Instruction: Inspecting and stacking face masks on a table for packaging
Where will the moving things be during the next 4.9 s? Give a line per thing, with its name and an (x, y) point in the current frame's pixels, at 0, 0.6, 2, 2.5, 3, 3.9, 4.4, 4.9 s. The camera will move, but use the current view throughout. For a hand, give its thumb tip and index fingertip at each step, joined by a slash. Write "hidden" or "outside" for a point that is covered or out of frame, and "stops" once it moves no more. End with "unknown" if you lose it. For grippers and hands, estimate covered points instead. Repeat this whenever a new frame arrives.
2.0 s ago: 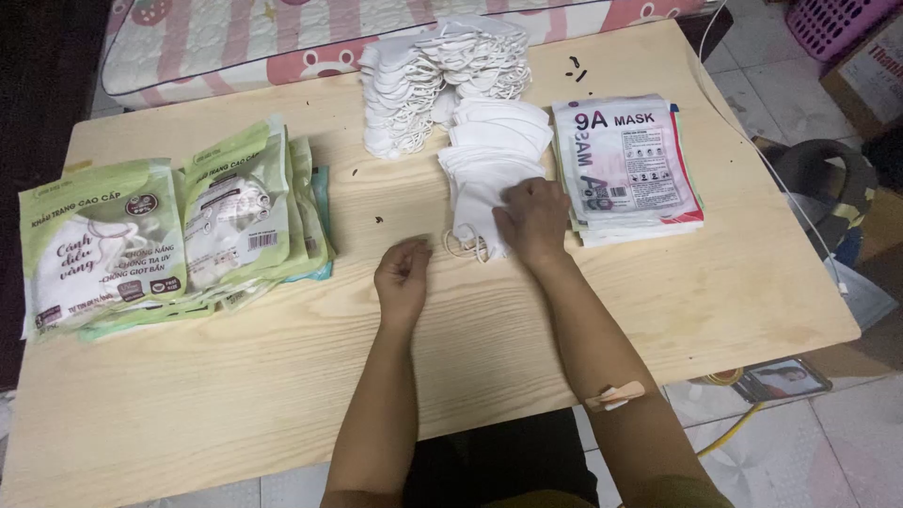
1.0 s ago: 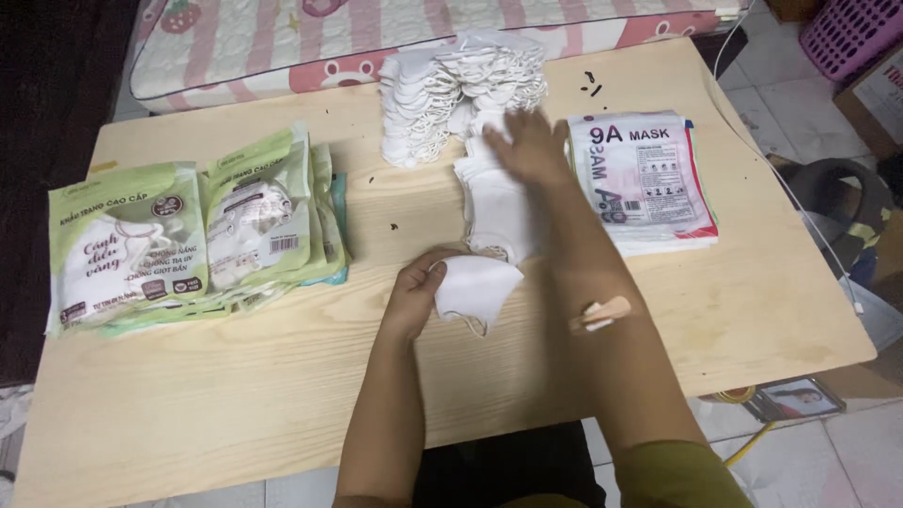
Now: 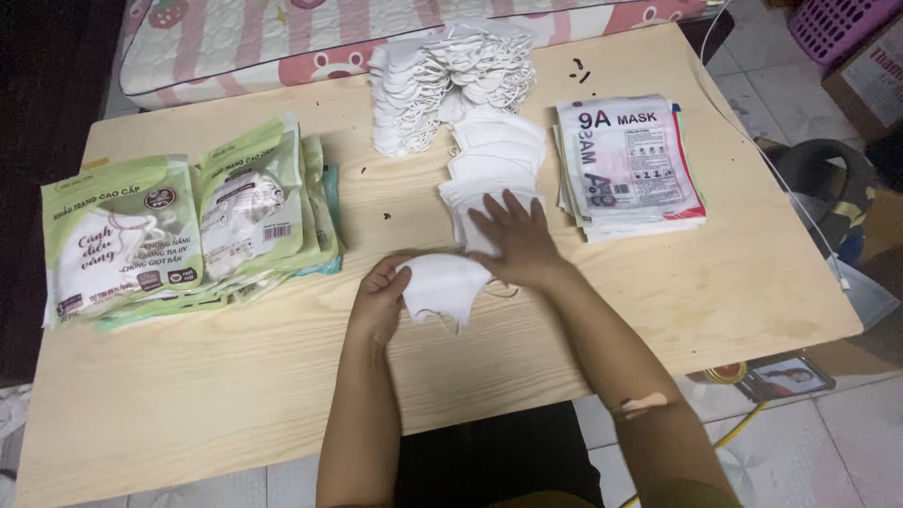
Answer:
stack of white face masks: (444, 286) (451, 290) (437, 278) (450, 305) (429, 278) (439, 299) (451, 294) (446, 291)
white face mask: hidden (490, 245) (487, 282) (479, 299) (502, 288) (452, 285) hidden hidden
left hand: (410, 268)/(413, 258) (417, 264)/(424, 253) (424, 275)/(431, 270) (445, 280)/(444, 267) (402, 267)/(407, 262) (418, 293)/(417, 279) (416, 267)/(420, 265) (410, 265)/(414, 258)
right hand: (468, 259)/(469, 214) (493, 237)/(497, 216) (476, 246)/(473, 242) (468, 280)/(463, 271) (499, 257)/(501, 225) (470, 255)/(464, 246) (494, 232)/(494, 208) (519, 211)/(522, 207)

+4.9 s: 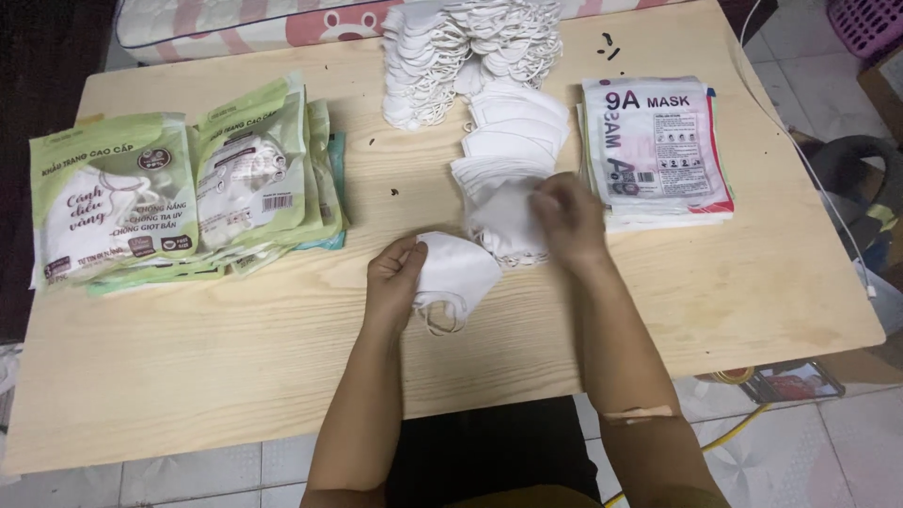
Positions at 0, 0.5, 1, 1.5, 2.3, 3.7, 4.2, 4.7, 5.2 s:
white face mask: (508, 219) (476, 278) (469, 277) hidden hidden hidden hidden hidden hidden
white face mask: hidden hidden hidden (499, 207) (470, 273) hidden hidden hidden hidden
white face mask: hidden hidden hidden hidden hidden (526, 209) (470, 271) stops
right hand: (539, 195)/(542, 192) (469, 251)/(471, 242) (473, 242)/(470, 232) (511, 211)/(515, 187) (470, 240)/(474, 231) (544, 197)/(559, 177) (473, 247)/(481, 231) stops

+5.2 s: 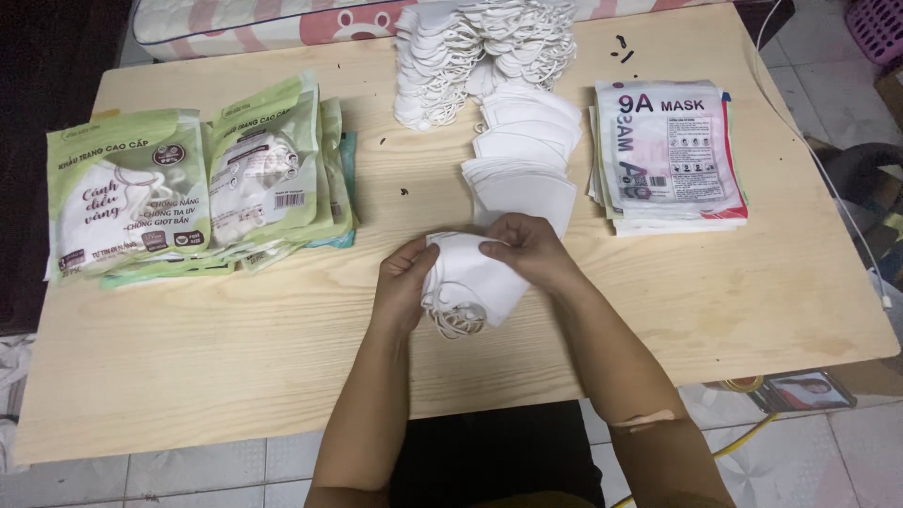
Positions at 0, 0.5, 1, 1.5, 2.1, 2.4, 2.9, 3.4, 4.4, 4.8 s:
stack of white face masks: (471, 279) (471, 278) (469, 276) (470, 275) (462, 275) (469, 271) (474, 271) (490, 266) (468, 273) (471, 272)
white face mask: hidden hidden (507, 205) (512, 210) (510, 237) (475, 262) hidden hidden hidden hidden
white face mask: hidden hidden hidden hidden hidden hidden (511, 196) (526, 198) (469, 264) (470, 264)
left hand: (438, 246)/(440, 237) (440, 250)/(440, 241) (438, 246)/(438, 236) (440, 245)/(440, 236) (436, 245)/(437, 236) (435, 242)/(435, 233) (439, 247)/(437, 237) (463, 251)/(471, 235) (417, 243)/(443, 229) (435, 245)/(440, 264)
right hand: (482, 247)/(487, 238) (511, 213)/(514, 202) (523, 213)/(533, 170) (536, 197)/(539, 186) (521, 209)/(524, 195) (492, 238)/(494, 230) (531, 205)/(545, 176) (550, 186)/(552, 175) (491, 246)/(494, 239) (498, 238)/(502, 233)

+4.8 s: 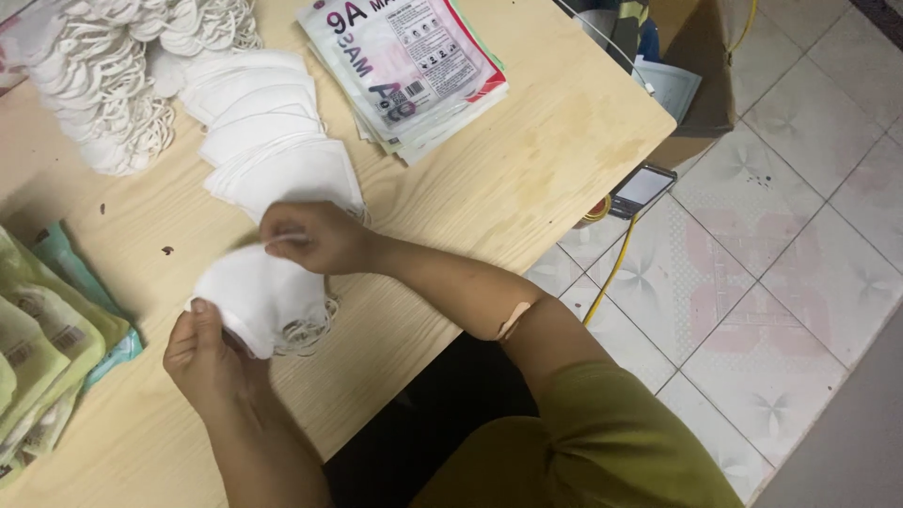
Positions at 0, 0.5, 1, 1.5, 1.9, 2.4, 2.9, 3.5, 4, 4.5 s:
stack of white face masks: (264, 301) (270, 300) (280, 292) (284, 294) (293, 290) (288, 297) (273, 290) stops
white face mask: (257, 294) (265, 296) (277, 284) hidden hidden hidden hidden hidden hidden hidden
white face mask: hidden hidden hidden hidden (286, 202) (270, 246) (264, 278) hidden hidden hidden
white face mask: hidden hidden hidden hidden hidden hidden hidden (292, 191) (294, 194) (269, 206)
left hand: (201, 300)/(225, 314) (201, 302)/(224, 293) (223, 290)/(231, 279) (221, 290)/(231, 282) (235, 288)/(238, 280) (221, 295)/(224, 280) (197, 296)/(201, 276) (219, 286)/(217, 272) stops
right hand: (268, 249)/(266, 243) (264, 252)/(261, 240) (278, 248)/(273, 235) (273, 202)/(272, 198) (301, 187)/(291, 154) (266, 229)/(265, 209) (262, 252)/(273, 237) (317, 182)/(307, 142) (316, 161)/(311, 149) (289, 173)/(290, 166)

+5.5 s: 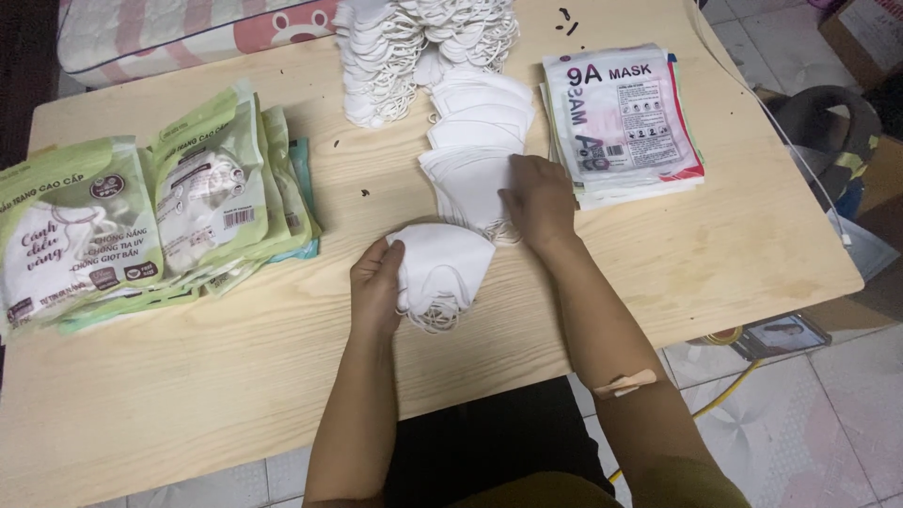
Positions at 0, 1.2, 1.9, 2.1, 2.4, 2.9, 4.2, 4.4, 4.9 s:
white face mask: (476, 190) (431, 250) hidden hidden hidden hidden hidden hidden hidden
white face mask: hidden hidden (469, 187) (470, 186) (471, 186) (487, 179) hidden hidden hidden
white face mask: hidden hidden hidden hidden hidden hidden (471, 186) (473, 187) (453, 226)
right hand: (507, 189)/(512, 158) (458, 232)/(462, 226) (497, 184)/(506, 156) (497, 193)/(512, 147) (500, 191)/(513, 154) (519, 165)/(525, 160) (498, 192)/(511, 151) (506, 183)/(516, 152) (476, 202)/(483, 196)

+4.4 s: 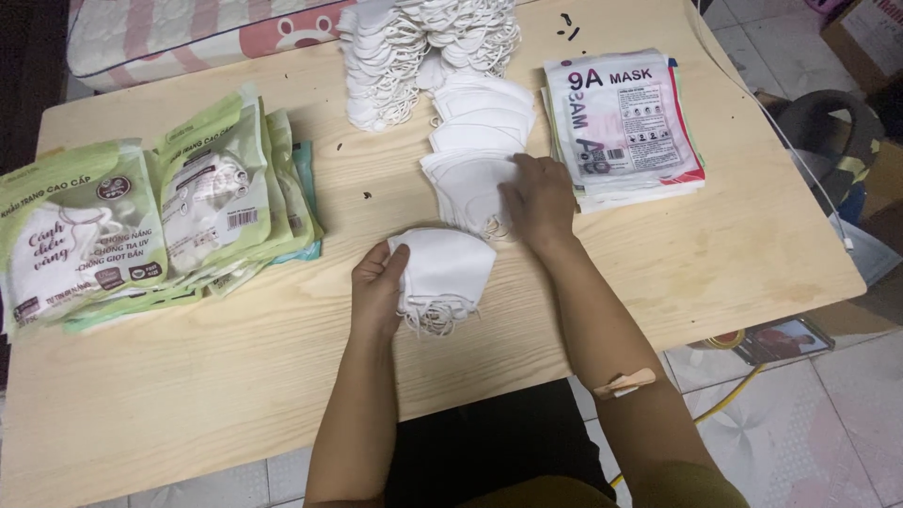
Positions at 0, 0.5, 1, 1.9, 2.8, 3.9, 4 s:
white face mask: (474, 189) (454, 227) (430, 249) hidden hidden hidden hidden
white face mask: hidden hidden hidden (471, 194) (458, 248) (446, 261) (443, 258)
left hand: (407, 245)/(408, 237) (398, 242)/(400, 235) (391, 240)/(391, 235) (423, 259)/(423, 238) (408, 246)/(415, 243) (366, 236)/(409, 244) (361, 233)/(413, 233)
right hand: (507, 185)/(516, 155) (477, 204)/(483, 198) (455, 222)/(462, 221) (504, 181)/(512, 173) (483, 228)/(488, 214) (484, 235)/(478, 210) (476, 233)/(478, 221)

